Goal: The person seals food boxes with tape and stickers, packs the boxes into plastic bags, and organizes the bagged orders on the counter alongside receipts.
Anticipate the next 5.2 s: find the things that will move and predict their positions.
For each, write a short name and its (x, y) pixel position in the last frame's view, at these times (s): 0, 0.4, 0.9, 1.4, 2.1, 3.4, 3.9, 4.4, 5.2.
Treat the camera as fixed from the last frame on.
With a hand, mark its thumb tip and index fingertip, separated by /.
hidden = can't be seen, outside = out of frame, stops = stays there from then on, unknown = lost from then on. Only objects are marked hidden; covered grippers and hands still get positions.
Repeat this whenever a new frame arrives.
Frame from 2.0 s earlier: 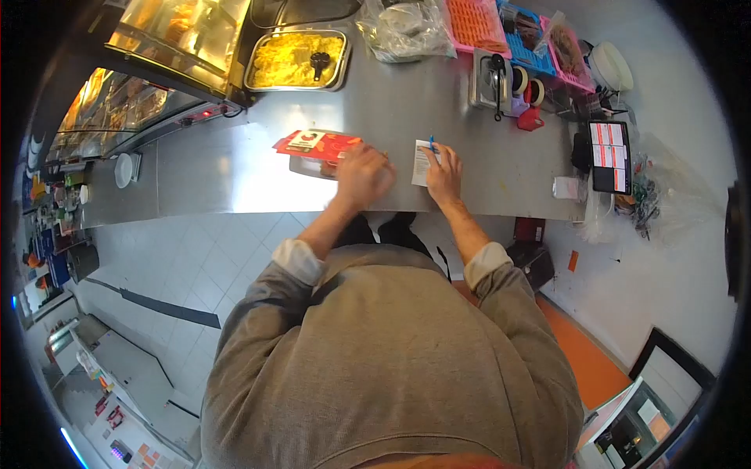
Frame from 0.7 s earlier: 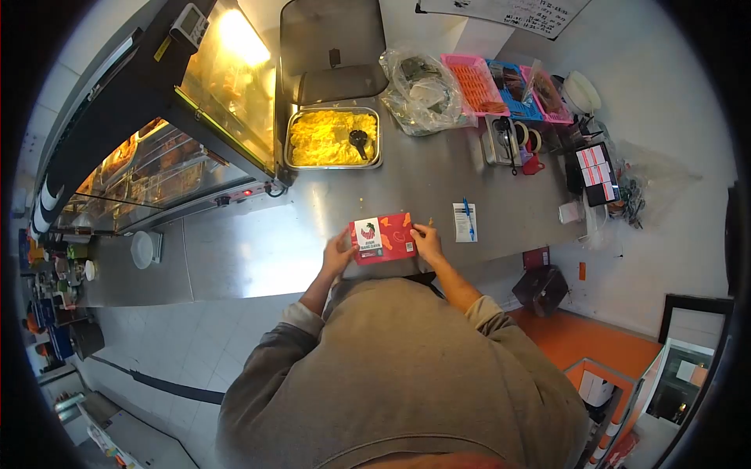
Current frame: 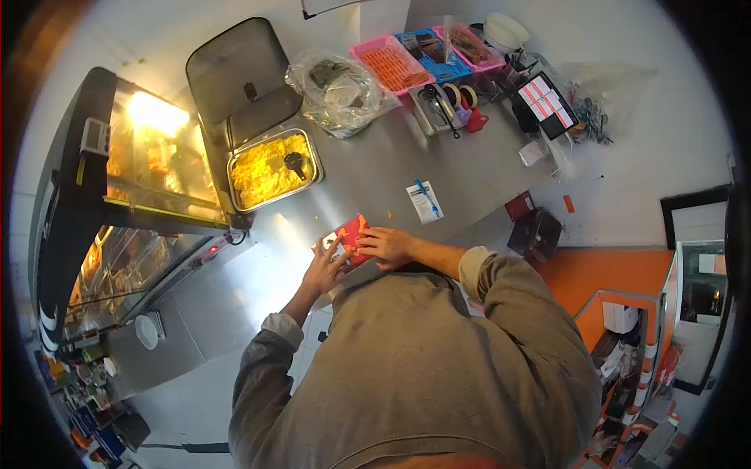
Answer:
red food box: (343, 244) (352, 241) (372, 212) (448, 169) (453, 138) (406, 211) (388, 223) (386, 225) (411, 211)
white paper receipt: (425, 203) (425, 203) (425, 203) (425, 203) (425, 203) (400, 201) (383, 227) (386, 227) (404, 217)
left hand: (343, 272)/(352, 251) (348, 274)/(354, 251) (382, 244)/(363, 216) (458, 200)/(438, 173) (458, 174)/(442, 145) (401, 197)/(392, 191) (383, 232)/(370, 227) (385, 232)/(373, 230) (411, 219)/(375, 208)
right hand: (374, 258)/(363, 250) (378, 252)/(372, 247) (499, 113)/(500, 111) (485, 128)/(483, 125) (461, 166)/(461, 172) (488, 130)/(487, 129) (424, 188)/(425, 186) (382, 190)/(377, 187) (479, 112)/(479, 116)

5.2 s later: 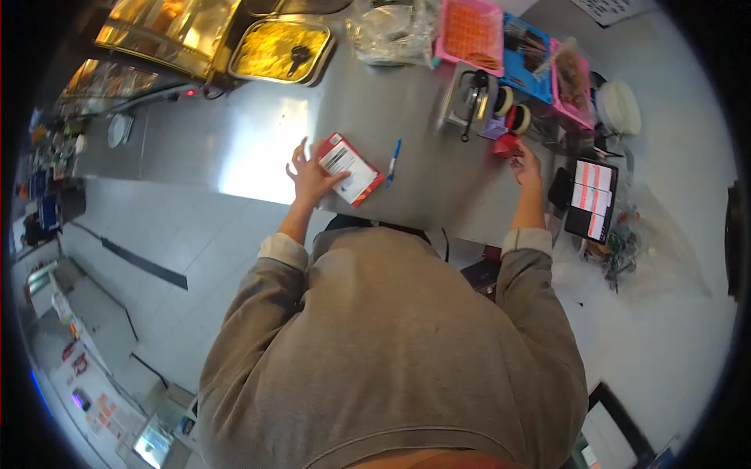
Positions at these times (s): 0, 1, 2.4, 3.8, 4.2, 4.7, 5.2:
yellow disposable glove packet: hidden hidden hidden (378, 411) (396, 393) (407, 387) (400, 395)
left hand: (348, 177)/(323, 142) (347, 206)/(339, 159) (486, 267)/(494, 261) (339, 370)/(346, 365) (408, 384)/(415, 385) (424, 378)/(428, 373) (406, 375)/(414, 372)
right hand: (519, 141)/(516, 144) (359, 196)/(378, 183) (409, 315)/(398, 305) (272, 321)/(272, 313) (293, 320)/(291, 314) (296, 322)/(295, 316) (290, 319)/(289, 315)

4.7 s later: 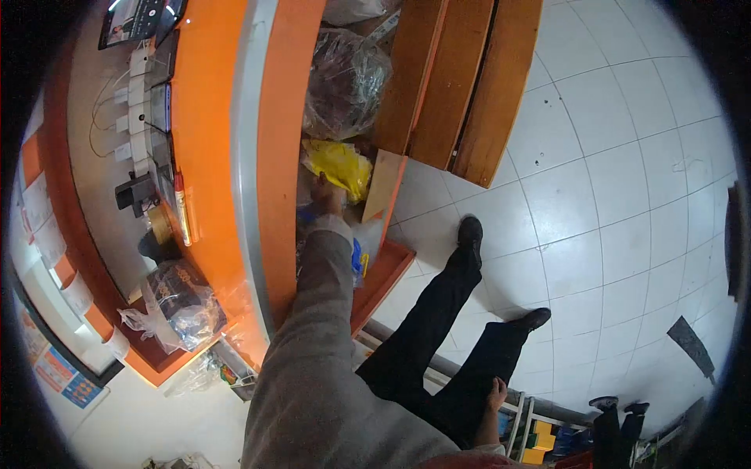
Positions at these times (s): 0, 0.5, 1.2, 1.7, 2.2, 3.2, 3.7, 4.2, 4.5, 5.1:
yellow disposable glove packet: (337, 166) (328, 212) (339, 177) (344, 381) outside (262, 466) (244, 453) (243, 468) outside outside
yellow disposable glove packet: hidden hidden hidden hidden outside (220, 398) (222, 375) stops
left hand: (318, 169)/(319, 170) (344, 210)/(332, 214) (327, 187)/(320, 187) (369, 326)/(367, 318) outside (284, 453)/(287, 452) (267, 445)/(271, 443) (264, 455)/(266, 452) outside outside
right hand: (496, 379)/(496, 378) (503, 382)/(504, 380) (484, 386)/(487, 385) (483, 376)/(487, 361) outside (216, 400)/(216, 400) (225, 378)/(229, 380) (238, 428)/(236, 429) (271, 468)/outside outside

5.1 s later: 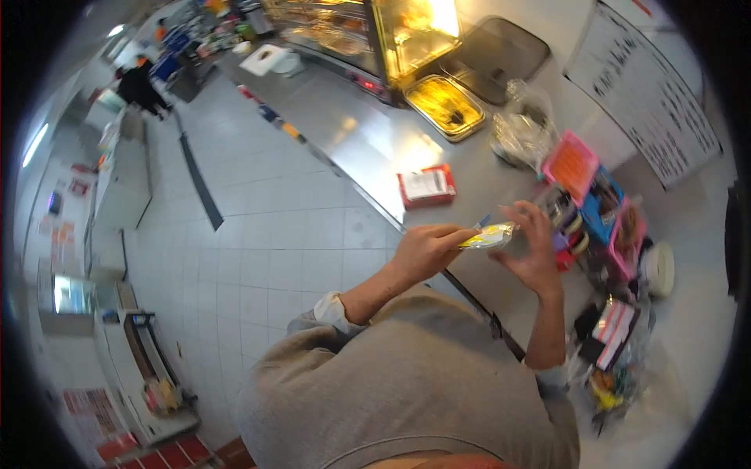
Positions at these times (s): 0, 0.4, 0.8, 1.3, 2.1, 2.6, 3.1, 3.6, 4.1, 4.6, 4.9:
yellow disposable glove packet: (487, 237) (512, 256) (523, 253) (540, 219) (529, 184) (509, 196) (532, 236) (554, 255) (551, 232) (546, 220) (582, 252)
bundle of clear plastic gloves: hidden hidden hidden hidden hidden hidden hidden hidden (595, 279) (611, 274) (608, 276)
left hand: (470, 260)/(477, 239) (519, 248)/(527, 221) (530, 249)/(540, 232) (515, 254)/(514, 236) (517, 186)/(529, 195) (494, 182)/(509, 191) (541, 237)/(545, 235) (567, 280)/(568, 273) (560, 228)/(565, 235) (562, 228)/(558, 223) (592, 262)/(594, 261)
right hand: (516, 233)/(515, 215) (553, 247)/(560, 223) (551, 263)/(568, 236) (569, 259)/(577, 252) (517, 270)/(520, 262) (514, 284)/(517, 276) (537, 294)/(544, 283) (552, 303)/(559, 290) (598, 300)/(599, 290) (600, 272)/(608, 271) (607, 291)/(596, 280)

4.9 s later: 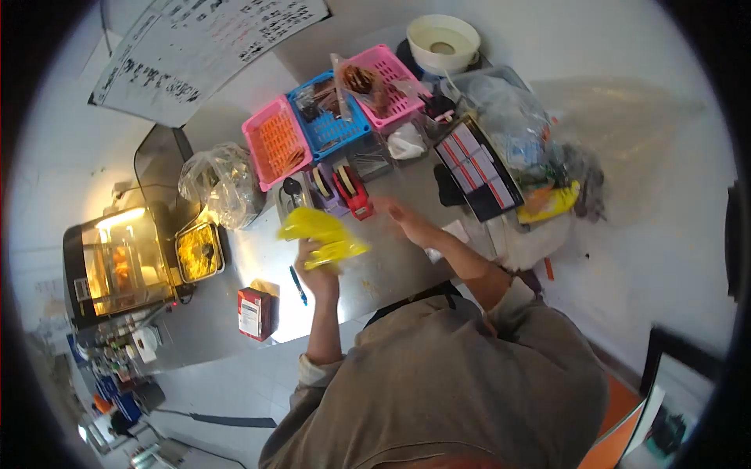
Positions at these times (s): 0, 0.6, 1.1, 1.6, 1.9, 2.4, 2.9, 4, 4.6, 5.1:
red food box: (255, 313) (255, 313) (255, 313) (255, 313) (255, 313) (254, 314) (259, 299) (404, 263) (404, 254) (412, 251)
white paper receipt: (249, 317) (249, 317) (249, 317) (249, 317) (249, 317) (249, 319) (257, 300) hidden (403, 256) (409, 256)
yellow disposable glove packet: (320, 236) (518, 317) (508, 302) stops
small clear plastic packet: hidden hidden hidden hidden hidden (388, 85) (391, 109) (395, 240) hidden hidden
left hand: (325, 245)/(325, 241) (436, 349)/(441, 341) (433, 335)/(432, 330) (410, 330)/(409, 320) (362, 327)/(361, 318) (258, 289)/(245, 286) (263, 310)/(237, 288) (407, 268)/(407, 255) (410, 265)/(407, 251) (418, 287)/(415, 252)
right hand: (384, 211)/(374, 208) (520, 321)/(532, 324) (514, 306)/(520, 309) (454, 231)/(456, 230) (394, 144)/(396, 138) (391, 102)/(394, 92) (414, 109)/(410, 102) (399, 250)/(399, 238) (552, 251)/(556, 248) (540, 243)/(542, 246)

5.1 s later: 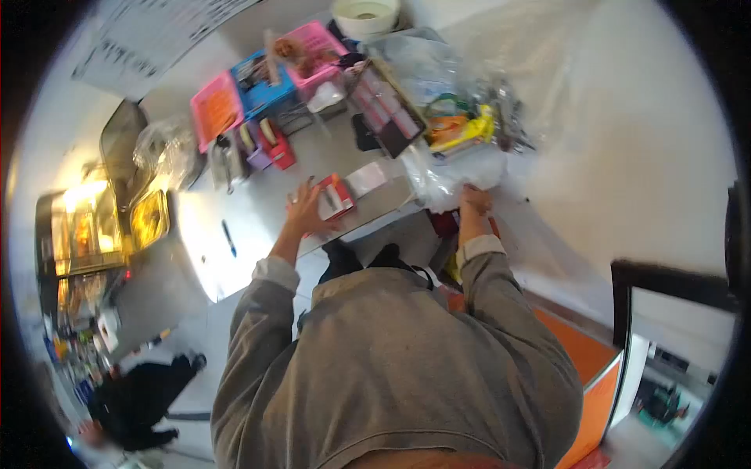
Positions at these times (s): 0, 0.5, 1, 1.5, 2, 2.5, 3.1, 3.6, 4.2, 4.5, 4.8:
red food box: (332, 198) (248, 237) (245, 242) (242, 234) stops
white paper receipt: (327, 200) (243, 233) (241, 244) (240, 238) stops
clear plastic carrier bag: (460, 176) (462, 179) (474, 174) (405, 194) (371, 414) (377, 407) (405, 419) outside outside outside (440, 464)
left hand: (330, 223)/(322, 184) (258, 239)/(225, 232) (239, 251)/(219, 242) (402, 196)/(402, 162) (398, 334)/(399, 337) (349, 359)/(353, 360) (400, 390)/(400, 391) (395, 458)/(390, 456) (416, 452)/(420, 453) (445, 466)/(438, 467) (438, 464)/(440, 464)
right hand: (467, 184)/(472, 189) (504, 166)/(499, 163) (505, 163)/(504, 171) (515, 266)/(535, 266) outside (419, 455)/(427, 459) outside outside outside outside outside

